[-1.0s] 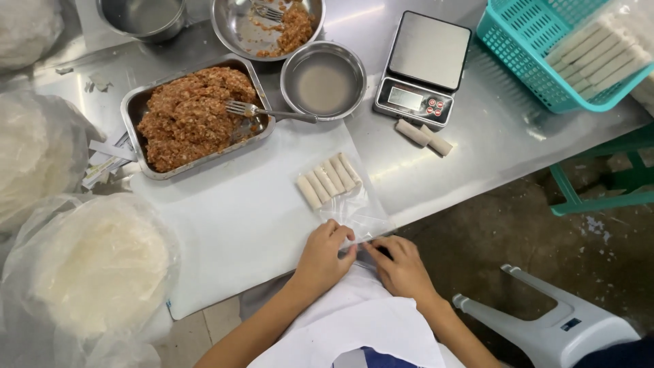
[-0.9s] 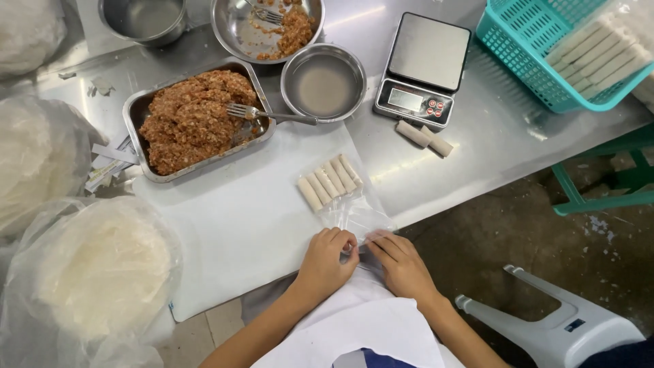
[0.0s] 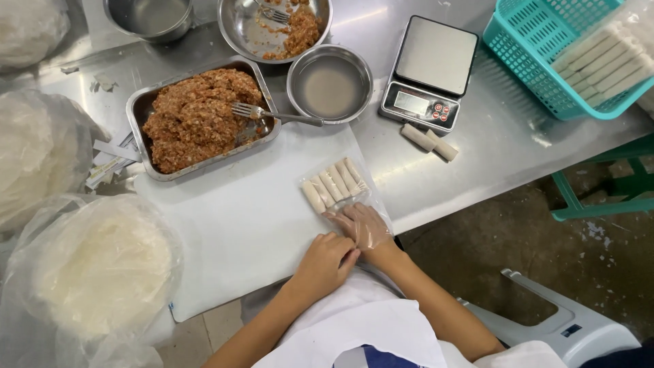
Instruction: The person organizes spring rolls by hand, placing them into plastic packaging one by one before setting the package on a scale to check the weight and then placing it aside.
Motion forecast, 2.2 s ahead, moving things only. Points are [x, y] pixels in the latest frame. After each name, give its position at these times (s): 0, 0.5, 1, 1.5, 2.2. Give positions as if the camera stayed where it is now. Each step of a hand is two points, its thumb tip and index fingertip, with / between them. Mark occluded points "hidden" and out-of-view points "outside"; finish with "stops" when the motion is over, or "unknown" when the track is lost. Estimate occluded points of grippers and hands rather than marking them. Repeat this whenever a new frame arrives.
clear plastic bag of spring rolls: [344, 199] [343, 197] [341, 199] [346, 199] [435, 175]
left hand: [360, 254]/[352, 257] [320, 191]/[307, 182] [330, 197]/[310, 177] [347, 218]/[351, 193] [219, 299]/[235, 303]
right hand: [337, 232]/[331, 216] [339, 226]/[330, 217] [334, 225]/[336, 212] [354, 251]/[351, 243] [470, 146]/[474, 145]

